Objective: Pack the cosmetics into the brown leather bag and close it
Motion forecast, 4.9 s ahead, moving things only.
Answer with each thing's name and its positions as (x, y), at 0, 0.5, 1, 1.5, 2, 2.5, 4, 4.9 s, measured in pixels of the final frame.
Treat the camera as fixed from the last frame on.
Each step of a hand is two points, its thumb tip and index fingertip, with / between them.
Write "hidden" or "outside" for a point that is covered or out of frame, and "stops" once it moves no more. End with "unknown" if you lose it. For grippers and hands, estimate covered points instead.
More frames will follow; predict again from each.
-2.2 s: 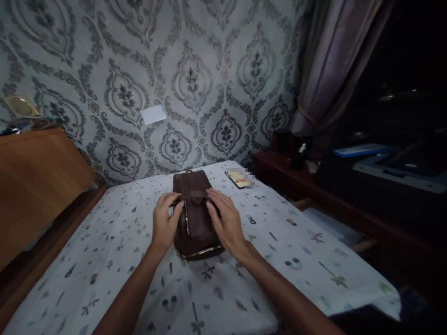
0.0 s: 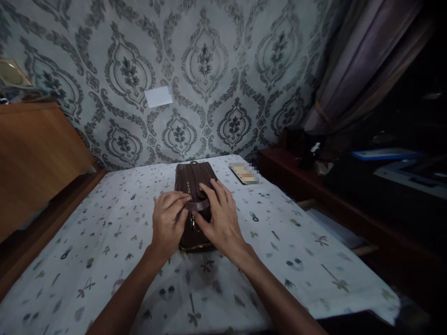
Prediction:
brown leather bag: (197, 204) (197, 203) (195, 197) (206, 204) (207, 205) (208, 202) (203, 201) (201, 203)
right hand: (197, 209)/(199, 184) (211, 213)/(208, 196) (215, 210)/(212, 193) (234, 196)/(232, 179) (224, 192)/(219, 180) (226, 193)/(217, 182) (223, 219)/(224, 201) (210, 225)/(213, 203)

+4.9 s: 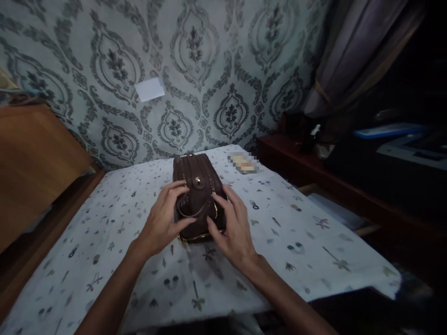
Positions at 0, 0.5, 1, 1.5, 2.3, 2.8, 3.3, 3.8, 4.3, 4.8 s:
left hand: (192, 213)/(189, 193) (184, 192)/(190, 188) (183, 192)/(189, 190) (183, 205)/(191, 198) (183, 204)/(188, 203) (183, 217)/(193, 209) (183, 234)/(193, 224) (183, 222)/(188, 214) (210, 202)/(216, 194) (214, 207)/(217, 205)
right hand: (208, 216)/(209, 194) (202, 198)/(205, 178) (198, 203)/(205, 180) (198, 203)/(205, 181) (200, 210)/(207, 184) (199, 209)/(207, 184) (199, 208)/(206, 183) (209, 206)/(214, 181) (222, 198)/(216, 182) (219, 197)/(215, 181)

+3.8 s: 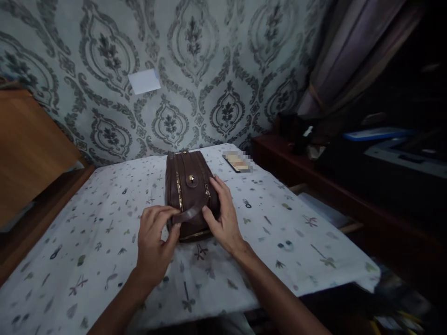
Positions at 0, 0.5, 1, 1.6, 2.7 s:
left hand: (177, 219)/(182, 212) (205, 199)/(212, 191) (209, 205)/(212, 203) (208, 232)/(219, 230) (182, 228)/(197, 219)
right hand: (204, 204)/(210, 177) (217, 195)/(212, 178) (215, 194)/(211, 178) (216, 194)/(210, 179) (222, 225)/(206, 218)

